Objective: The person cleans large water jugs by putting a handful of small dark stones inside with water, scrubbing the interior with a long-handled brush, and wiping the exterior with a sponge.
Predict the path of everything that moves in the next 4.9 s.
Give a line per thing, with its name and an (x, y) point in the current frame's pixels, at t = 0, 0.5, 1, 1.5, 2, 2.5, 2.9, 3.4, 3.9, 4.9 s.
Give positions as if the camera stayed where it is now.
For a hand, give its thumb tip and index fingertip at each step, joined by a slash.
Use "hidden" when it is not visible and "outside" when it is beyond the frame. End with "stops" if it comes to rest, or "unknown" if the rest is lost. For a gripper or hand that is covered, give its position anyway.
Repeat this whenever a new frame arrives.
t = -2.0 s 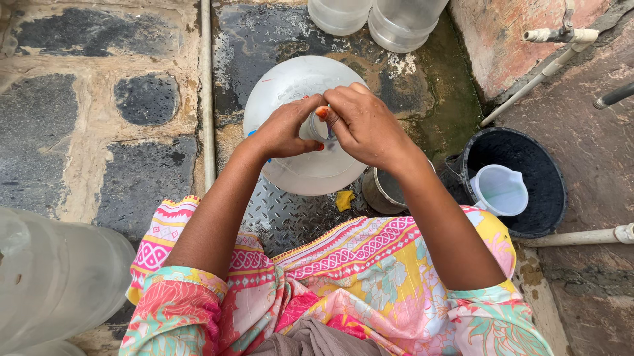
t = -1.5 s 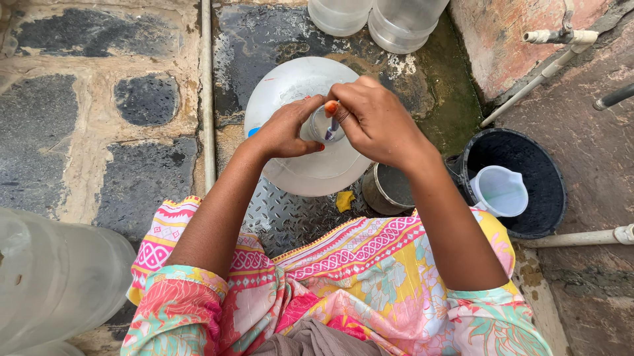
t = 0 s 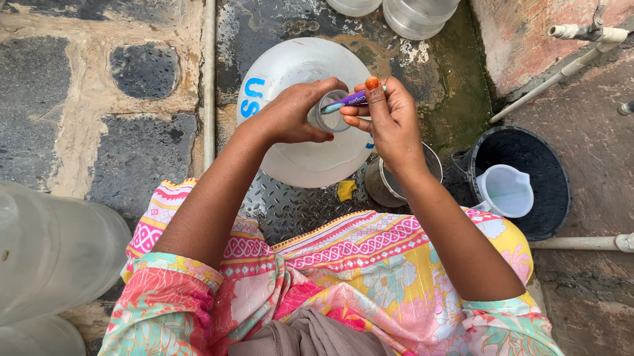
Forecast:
large translucent water jug with blue US lettering: (308, 113) (320, 121) (319, 118) (320, 119) (318, 115) (315, 112) (311, 114) stops
purple and teal toothbrush: (342, 103) (351, 126) (348, 115) (354, 115) (386, 103) (389, 101) (342, 115) (340, 117) (341, 117) (348, 111)
left hand: (329, 143)/(346, 89) (336, 153)/(353, 115) (336, 148)/(359, 98) (332, 150)/(363, 99) (336, 154)/(356, 82) (335, 136)/(342, 86) (319, 136)/(334, 95) (322, 138)/(343, 95) (324, 139)/(348, 90) (318, 137)/(343, 94)
right hand: (373, 83)/(361, 92) (344, 102)/(350, 107) (366, 72)/(356, 97) (359, 76)/(359, 99) (430, 54)/(407, 80) (433, 71)/(409, 94) (346, 89)/(345, 89) (333, 89)/(338, 98) (336, 85)/(339, 95) (354, 97)/(354, 97)

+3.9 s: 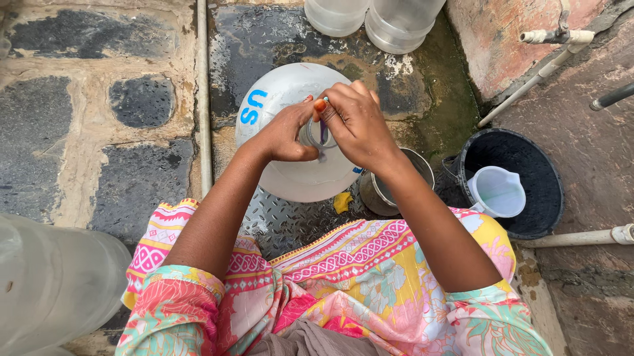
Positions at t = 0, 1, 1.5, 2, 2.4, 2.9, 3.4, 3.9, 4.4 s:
purple and teal toothbrush: (324, 131) (328, 124) (341, 123) (350, 126) (323, 120) (328, 117) (320, 124) stops
left hand: (313, 153)/(331, 105) (306, 151)/(327, 109) (307, 151)/(327, 113) (307, 153)/(327, 116) (327, 136)/(311, 89) (313, 154)/(321, 104) (301, 148)/(319, 106) (302, 150)/(325, 104) (303, 154)/(328, 99)
right hand: (316, 101)/(321, 111) (332, 111)/(333, 111) (353, 114)/(351, 113) (358, 124)/(359, 125) (326, 107)/(325, 107) (329, 86)/(328, 99) (317, 94)/(317, 103) (317, 100)/(318, 102) (320, 95)/(325, 107)

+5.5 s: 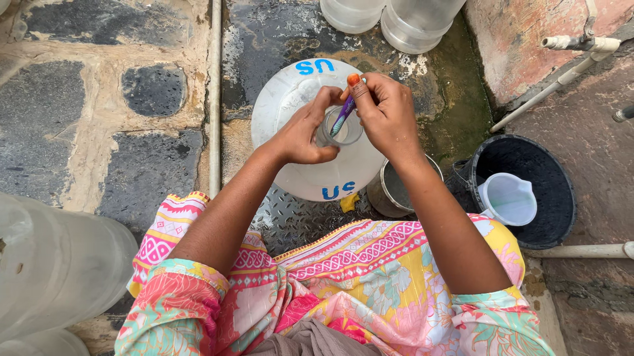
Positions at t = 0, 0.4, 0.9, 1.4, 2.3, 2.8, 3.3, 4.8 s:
purple and teal toothbrush: (341, 119) (350, 120) (340, 127) (347, 114) (368, 112) (352, 115) (344, 127) (341, 121)
left hand: (333, 148)/(340, 97) (338, 159)/(353, 105) (338, 158)/(350, 104) (330, 152)/(346, 105) (318, 149)/(342, 108) (322, 150)/(345, 109) (326, 152)/(350, 103) (328, 152)/(351, 100)
right hand: (354, 82)/(350, 99) (358, 84)/(354, 104) (341, 93)/(349, 106) (353, 83)/(357, 101) (380, 87)/(379, 103) (359, 90)/(362, 104) (344, 102)/(348, 107) (352, 88)/(354, 102)

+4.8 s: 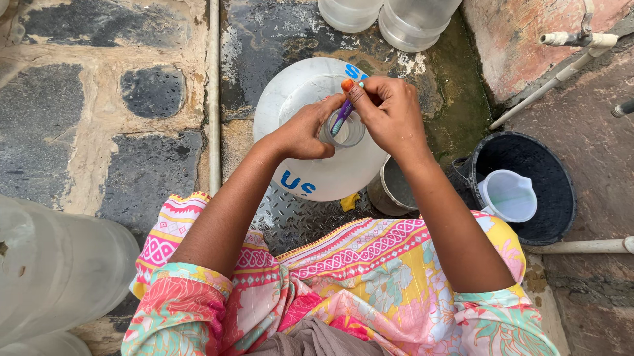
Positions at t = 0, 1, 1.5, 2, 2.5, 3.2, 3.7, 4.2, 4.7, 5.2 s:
large translucent water jug with blue US lettering: (323, 130) (323, 128) (305, 128) (313, 133) (312, 131) (310, 130) (313, 126) (309, 123) stops
purple and teal toothbrush: (341, 119) (339, 121) (338, 122) (347, 139) (353, 122) (371, 124) (365, 114) (360, 108) (363, 101) (359, 97)
left hand: (328, 151)/(350, 98) (349, 146)/(341, 99) (323, 158)/(339, 108) (331, 164)/(346, 133) (328, 158)/(348, 112) (324, 154)/(344, 108) (334, 154)/(339, 104) (338, 139)/(327, 95) (340, 138)/(324, 95) (344, 142)/(325, 94)
right hand: (351, 86)/(354, 100) (333, 100)/(337, 99) (357, 89)/(349, 107) (340, 127)/(346, 118) (366, 83)/(364, 101) (381, 98)/(383, 114) (376, 88)/(378, 101) (374, 93)/(375, 93) (380, 80)/(373, 84) (380, 68)/(370, 75)

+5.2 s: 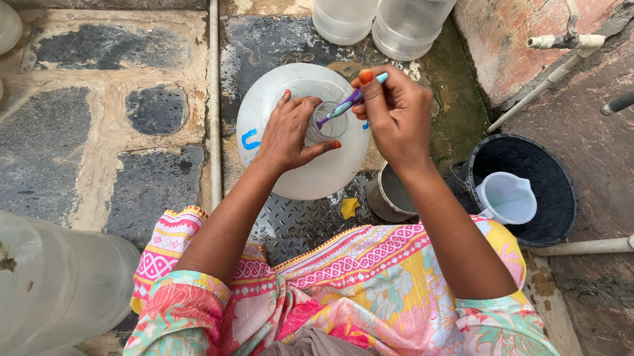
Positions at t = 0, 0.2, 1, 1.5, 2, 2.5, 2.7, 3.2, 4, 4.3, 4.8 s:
purple and teal toothbrush: (347, 104) (351, 107) (340, 109) (335, 115) (328, 123) (350, 110) (329, 121) (325, 127) (351, 102) (339, 110) (346, 104)
left hand: (339, 148)/(318, 102) (339, 151)/(318, 103) (342, 151)/(320, 102) (341, 154)/(322, 103) (312, 162)/(327, 115) (315, 162)/(327, 116) (306, 160)/(329, 92) (312, 157)/(327, 103) (317, 156)/(321, 100) (315, 159)/(318, 98) (308, 164)/(316, 103)
right hand: (364, 76)/(356, 82) (371, 84)/(364, 92) (358, 79)/(351, 88) (351, 89)/(342, 99) (341, 99)/(336, 107) (373, 81)/(364, 91) (338, 99)/(336, 105) (333, 105)/(332, 111) (373, 72)/(364, 85) (352, 86)/(346, 98) (367, 79)/(360, 89)

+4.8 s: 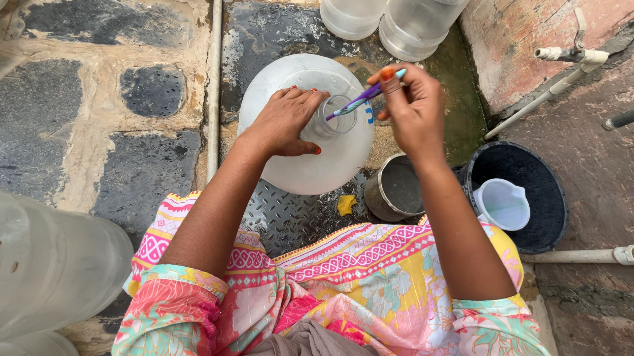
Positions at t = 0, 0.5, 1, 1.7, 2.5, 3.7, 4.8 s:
large translucent water jug with blue US lettering: (306, 124) (308, 128) (311, 123) (315, 127) (329, 124) (327, 136) (305, 135)
purple and teal toothbrush: (362, 98) (348, 121) (344, 118) (344, 117) (353, 111) (346, 135) (345, 131)
left hand: (313, 156)/(326, 95) (316, 157)/(335, 101) (337, 159)/(329, 90) (327, 154)/(341, 105) (340, 150)/(346, 92) (354, 159)/(349, 108) (339, 155)/(340, 114)
right hand: (386, 73)/(376, 83) (352, 93)/(353, 101) (345, 103)/(343, 99) (356, 89)/(350, 101) (373, 79)/(363, 89) (350, 111)/(352, 110) (351, 113)/(350, 114)

